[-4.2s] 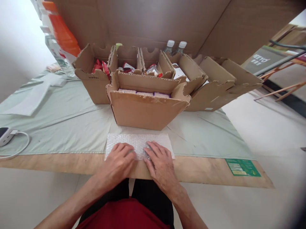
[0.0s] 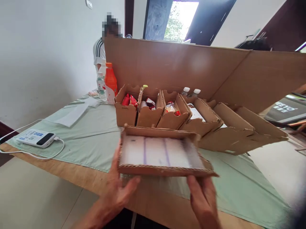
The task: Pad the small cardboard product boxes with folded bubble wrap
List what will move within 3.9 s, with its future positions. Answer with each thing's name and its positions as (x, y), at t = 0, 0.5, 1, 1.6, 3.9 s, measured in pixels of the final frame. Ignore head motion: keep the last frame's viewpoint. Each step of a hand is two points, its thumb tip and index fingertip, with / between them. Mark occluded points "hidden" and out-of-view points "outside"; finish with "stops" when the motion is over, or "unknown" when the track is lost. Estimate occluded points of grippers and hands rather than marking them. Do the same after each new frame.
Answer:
folded bubble wrap sheet: (159, 153) (80, 128) (107, 100) (112, 96) hidden
open cardboard bin with purple product boxes: (162, 156) (82, 134) (107, 107) (108, 105) hidden
left hand: (137, 172)/(119, 145) (90, 161)/(58, 148) (114, 127)/(99, 114) (115, 127)/(119, 128) (172, 165)/(176, 163)
right hand: (188, 173)/(193, 154) (106, 120)/(110, 111) (112, 141)/(107, 137) (109, 148)/(106, 143) (260, 130)/(263, 128)

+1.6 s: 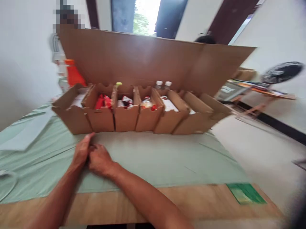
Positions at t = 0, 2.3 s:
left hand: (90, 135)/(97, 134) (158, 158)/(161, 155)
right hand: (88, 160)/(83, 155) (218, 110)/(219, 108)

